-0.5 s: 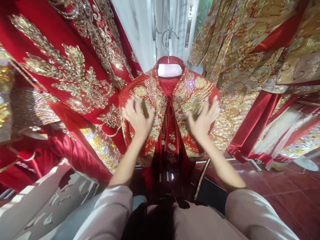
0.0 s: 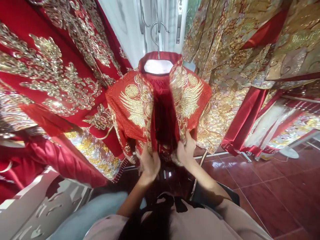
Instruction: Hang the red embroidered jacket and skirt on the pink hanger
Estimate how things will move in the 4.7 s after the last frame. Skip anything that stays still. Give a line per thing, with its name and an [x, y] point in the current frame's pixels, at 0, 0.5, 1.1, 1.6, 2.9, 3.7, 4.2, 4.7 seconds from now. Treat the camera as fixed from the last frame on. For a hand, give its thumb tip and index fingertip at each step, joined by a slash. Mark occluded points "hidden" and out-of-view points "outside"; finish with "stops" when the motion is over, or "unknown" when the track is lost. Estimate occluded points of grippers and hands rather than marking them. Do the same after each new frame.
left hand: [148, 146]/[150, 141] [154, 149]/[153, 141] [165, 148]/[165, 150] [148, 160]/[147, 162] [166, 158]/[164, 157] [165, 159]/[161, 154] [165, 161]/[162, 158] unknown
right hand: [181, 138]/[178, 134] [179, 143]/[180, 132] [166, 144]/[166, 138] [178, 157]/[184, 155] [169, 160]/[171, 159] [167, 162]/[170, 158] [167, 161]/[170, 157] [164, 162]/[166, 170]

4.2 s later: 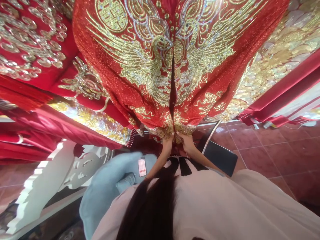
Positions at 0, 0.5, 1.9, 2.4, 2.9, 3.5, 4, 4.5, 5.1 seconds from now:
red jacket with gold embroidery: [173, 67] [171, 70] [175, 71] [174, 69] [175, 67] [173, 77] [175, 71] [175, 75] [175, 71]
right hand: [177, 132]/[180, 129] [173, 133]/[175, 140] [173, 110]/[173, 113] [176, 35]/[176, 29] outside outside/[244, 15] unknown

